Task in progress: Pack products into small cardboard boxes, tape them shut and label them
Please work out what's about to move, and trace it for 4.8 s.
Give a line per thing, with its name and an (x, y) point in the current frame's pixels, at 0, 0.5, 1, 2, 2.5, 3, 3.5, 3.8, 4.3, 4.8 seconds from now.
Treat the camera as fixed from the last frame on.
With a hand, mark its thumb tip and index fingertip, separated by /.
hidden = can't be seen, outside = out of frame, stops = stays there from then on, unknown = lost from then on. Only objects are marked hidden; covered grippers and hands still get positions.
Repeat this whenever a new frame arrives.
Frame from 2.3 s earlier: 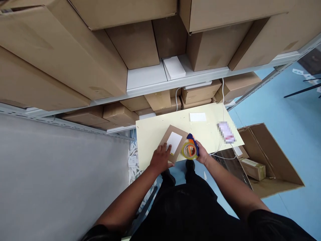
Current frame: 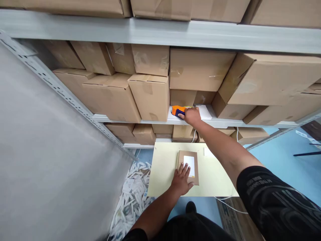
white shipping label: (211, 153) (211, 153) (211, 153) (211, 153) (211, 153) (211, 153) (211, 153) (212, 152) (214, 148) (221, 156)
left hand: (194, 184)/(190, 167) (185, 159)/(185, 154) (179, 166)/(176, 167) (179, 169)/(177, 170) (195, 146)/(195, 148) (207, 153)/(208, 151) (207, 151)/(206, 153) (209, 150)/(209, 152) (216, 145)/(218, 143) (215, 153)/(217, 149)
right hand: (179, 114)/(186, 115) (200, 183)/(202, 191) unknown

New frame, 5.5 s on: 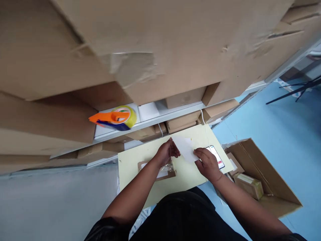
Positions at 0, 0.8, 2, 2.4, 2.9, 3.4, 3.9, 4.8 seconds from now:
white shipping label: (186, 149) (143, 165) (160, 201) (152, 177) (152, 180) (150, 183) (142, 187) (127, 198)
left hand: (174, 140)/(178, 148) (114, 197)/(125, 193) (112, 237)/(117, 237) (119, 222)/(124, 222) (124, 227)/(124, 228) (126, 224)/(126, 227) (124, 215)/(125, 219) outside
right hand: (196, 157)/(192, 154) (146, 194)/(144, 187) (127, 224)/(131, 204) (125, 216)/(131, 207) (128, 214)/(135, 208) (130, 211)/(138, 210) (126, 223)/(124, 216) (112, 217)/(117, 219)

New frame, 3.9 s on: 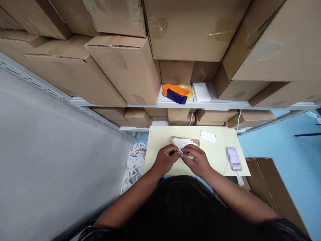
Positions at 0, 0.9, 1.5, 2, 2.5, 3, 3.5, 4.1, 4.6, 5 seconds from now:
white shipping label: (183, 146) (172, 149) (182, 146) (184, 155) (184, 143) (181, 146) stops
white label backing paper: hidden hidden hidden (164, 166) (125, 161) hidden hidden hidden hidden hidden
left hand: (180, 152)/(179, 156) (121, 171)/(122, 173) (165, 160)/(168, 154) (165, 154)/(169, 154) (130, 161)/(127, 159) (175, 141)/(169, 148) (180, 146)/(179, 150) (177, 142)/(175, 146) (175, 145)/(172, 143) (175, 150)/(174, 145)
right hand: (182, 156)/(181, 152) (172, 150)/(172, 154) (177, 148)/(178, 153) (178, 148)/(179, 153) (181, 143)/(181, 147) (180, 148)/(177, 150) (197, 147)/(196, 151) (196, 144)/(196, 148) (196, 148)/(198, 147) (199, 150)/(199, 149)

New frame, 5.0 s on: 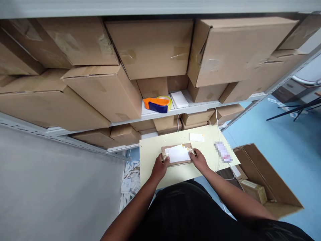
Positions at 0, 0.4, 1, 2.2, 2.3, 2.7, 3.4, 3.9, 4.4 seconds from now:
small flat cardboard box: (178, 155) (179, 149) (206, 146) (249, 180) (249, 180) (249, 180) hidden hidden hidden
white shipping label: (178, 154) (177, 149) (205, 146) (257, 180) (257, 180) (257, 180) hidden hidden hidden
left hand: (168, 157)/(167, 154) (177, 151)/(173, 145) (213, 147)/(209, 136) (288, 154)/(279, 150) (275, 153)/(267, 150) (228, 162)/(221, 160) outside outside outside
right hand: (191, 152)/(191, 151) (202, 149)/(202, 148) (247, 166)/(244, 164) outside outside/(315, 189) (272, 158)/(265, 157) (179, 210)/(178, 200) outside outside

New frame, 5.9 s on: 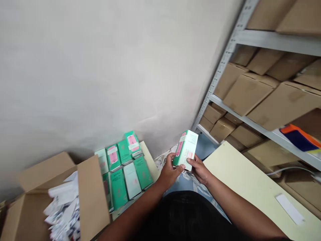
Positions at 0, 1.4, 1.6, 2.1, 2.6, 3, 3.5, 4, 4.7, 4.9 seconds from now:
green and white product box: (186, 150) (253, 170) (258, 170) (257, 168) (258, 167) (259, 167) (260, 169) (261, 170) (260, 170) (263, 169)
left hand: (183, 165)/(177, 155) (248, 170)/(254, 167) (252, 170)/(253, 166) (256, 168)/(254, 164) (248, 162)/(253, 164) (252, 171)/(252, 166) (252, 173)/(252, 168) (252, 173)/(252, 168) (253, 172)/(252, 167) (261, 172)/(259, 165)
right hand: (188, 159)/(185, 152) (246, 175)/(251, 168) (249, 173)/(259, 170) (255, 175)/(254, 175) (257, 175)/(255, 176) (255, 176)/(255, 176) (254, 176)/(254, 174) (251, 177)/(258, 169) (246, 175)/(254, 169) (245, 174)/(252, 170)

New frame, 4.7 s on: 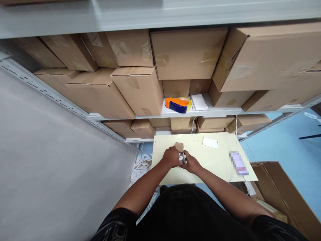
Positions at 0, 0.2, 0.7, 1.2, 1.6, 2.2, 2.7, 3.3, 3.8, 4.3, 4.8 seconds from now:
green and white product box: (182, 157) (181, 157) (175, 163) stops
pink bottle: hidden (181, 155) (173, 150) (178, 152) (174, 151) (173, 152) (173, 152) (174, 146) (176, 159) (176, 155) (184, 158)
left hand: (180, 162)/(178, 157) (182, 160)/(178, 153) (159, 148)/(160, 141) (159, 150)/(159, 135) (172, 151)/(173, 144) (169, 146)/(170, 144) (174, 149)/(173, 142) (179, 151)/(173, 141) (170, 157)/(183, 154) (168, 155)/(180, 156) (173, 154)/(183, 160)
right hand: (181, 166)/(182, 152) (180, 166)/(182, 154) (186, 163)/(186, 153) (197, 148)/(183, 153) (182, 168)/(183, 150) (179, 162)/(179, 154) (176, 164)/(176, 153) (174, 166)/(178, 154) (181, 147)/(176, 144) (191, 142)/(182, 140) (195, 140)/(187, 133)

